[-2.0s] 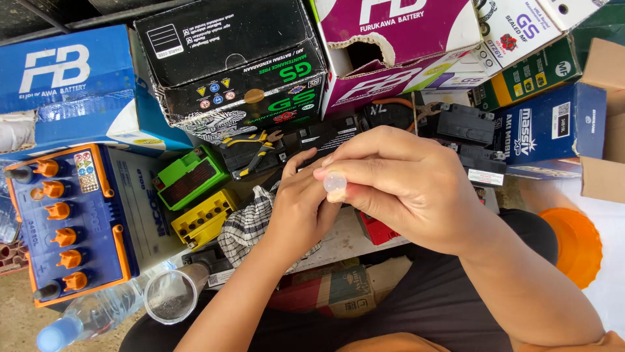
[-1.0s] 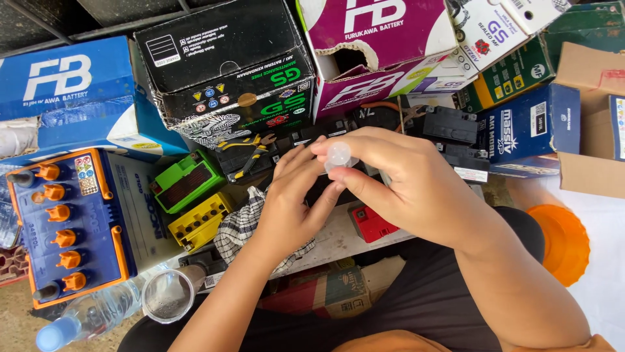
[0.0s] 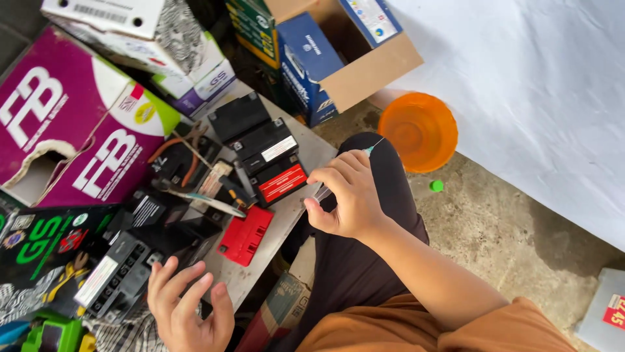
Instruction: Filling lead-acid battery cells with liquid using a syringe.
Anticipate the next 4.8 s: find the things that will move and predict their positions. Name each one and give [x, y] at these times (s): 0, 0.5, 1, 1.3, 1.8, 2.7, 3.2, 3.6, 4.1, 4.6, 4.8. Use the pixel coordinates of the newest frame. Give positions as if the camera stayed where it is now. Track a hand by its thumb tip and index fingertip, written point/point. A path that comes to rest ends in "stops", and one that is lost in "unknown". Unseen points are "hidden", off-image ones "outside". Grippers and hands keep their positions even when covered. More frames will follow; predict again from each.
clear plastic syringe with needle: [339, 178] [356, 166] [327, 177] [253, 217] [44, 241] [74, 241] [85, 272] [96, 265] [104, 263] stops
left hand: [221, 281]/[209, 279] [241, 264]/[228, 259] [199, 281]/[183, 279] [146, 295]/[114, 287] [82, 293]/[76, 271] [92, 285]/[79, 267] [105, 284]/[88, 258] [117, 282]/[116, 256] [121, 277]/[115, 258] [111, 277]/[100, 254] [115, 278]/[104, 255]
right hand: [305, 197]/[312, 182] [335, 173]/[337, 158] [316, 181]/[319, 164] [255, 226]/[247, 211] [43, 222]/[14, 197] [74, 227]/[49, 210] [93, 271]/[56, 263] [91, 273]/[44, 253] [96, 264]/[72, 248] [93, 260]/[62, 245] [98, 261]/[69, 249]

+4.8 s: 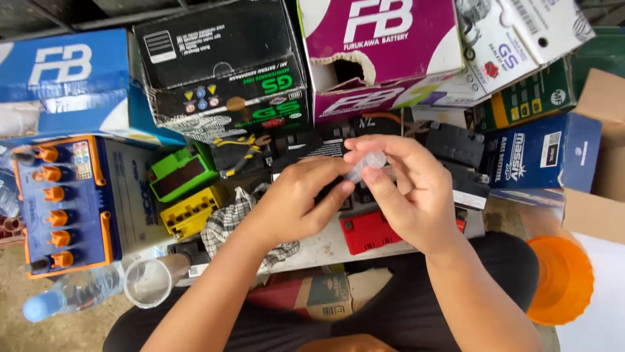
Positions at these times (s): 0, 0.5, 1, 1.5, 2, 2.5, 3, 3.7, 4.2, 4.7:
right hand: [366, 173]/[363, 148] [363, 174]/[356, 153] [358, 174]/[353, 157] [354, 167]/[348, 150] [364, 169]/[357, 149] [357, 180]/[351, 160] [355, 178]/[351, 156] [357, 176]/[355, 155] stops

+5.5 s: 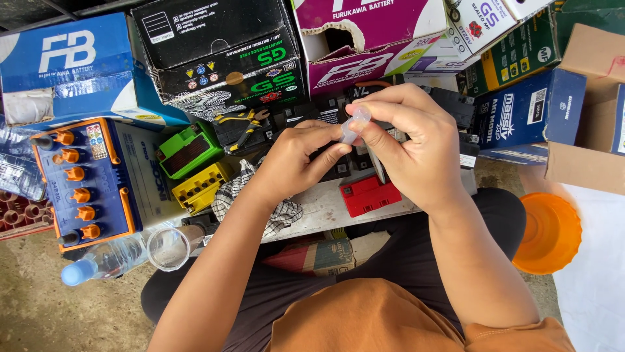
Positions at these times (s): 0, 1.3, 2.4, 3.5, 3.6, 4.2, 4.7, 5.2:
left hand: [345, 152]/[353, 134] [344, 149]/[351, 133] [347, 155]/[351, 127] [347, 154]/[352, 126] [347, 154]/[351, 127] [347, 152]/[349, 127] [331, 135]/[350, 120] [337, 137]/[353, 121]
right hand: [354, 125]/[354, 107] [354, 118]/[357, 103] [354, 120]/[356, 103] [354, 121]/[358, 102] [355, 123]/[358, 102] [354, 120]/[358, 100] [354, 111]/[358, 93] [353, 114]/[355, 95]

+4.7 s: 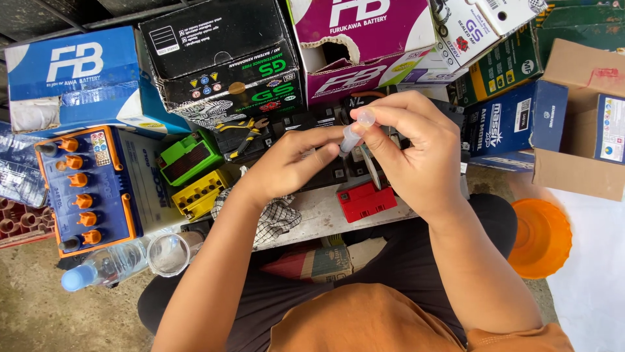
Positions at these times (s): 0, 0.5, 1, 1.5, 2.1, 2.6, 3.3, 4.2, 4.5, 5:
right hand: [354, 128]/[357, 112] [353, 131]/[355, 114] [359, 127]/[362, 109] [363, 125]/[368, 108] [366, 118]/[371, 105] stops

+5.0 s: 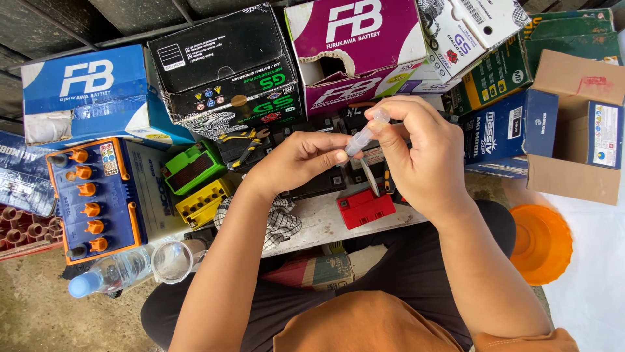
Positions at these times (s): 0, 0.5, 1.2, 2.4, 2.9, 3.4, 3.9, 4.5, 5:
right hand: [371, 123]/[374, 111] [373, 121]/[379, 111] [371, 124]/[380, 113] [374, 118]/[383, 110] [375, 118]/[382, 109] [376, 119]/[385, 108] [378, 116]/[386, 108] [382, 116]/[390, 107] [383, 115]/[391, 105]

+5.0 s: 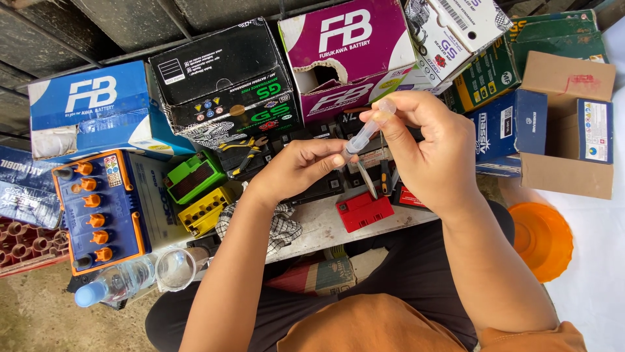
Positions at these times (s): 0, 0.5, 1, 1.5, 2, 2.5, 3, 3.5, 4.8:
clear plastic syringe with needle: [357, 142] [357, 144] [356, 144] [354, 145] [352, 137] [381, 193] [439, 236] [503, 245] [535, 276]
left hand: [340, 161]/[355, 154] [340, 160]/[355, 154] [340, 161]/[353, 157] [335, 161]/[350, 153] [333, 156]/[348, 144] [333, 166]/[350, 144] [402, 284]/[411, 260] [461, 264]/[469, 250] [536, 290]/[532, 283]
right hand: [375, 116]/[382, 107] [378, 113]/[384, 106] [375, 116]/[385, 106] [369, 124]/[376, 108] [353, 160]/[356, 126] [369, 196]/[390, 167] [423, 241]/[433, 238] [467, 259]/[530, 243] [482, 276]/[515, 264]

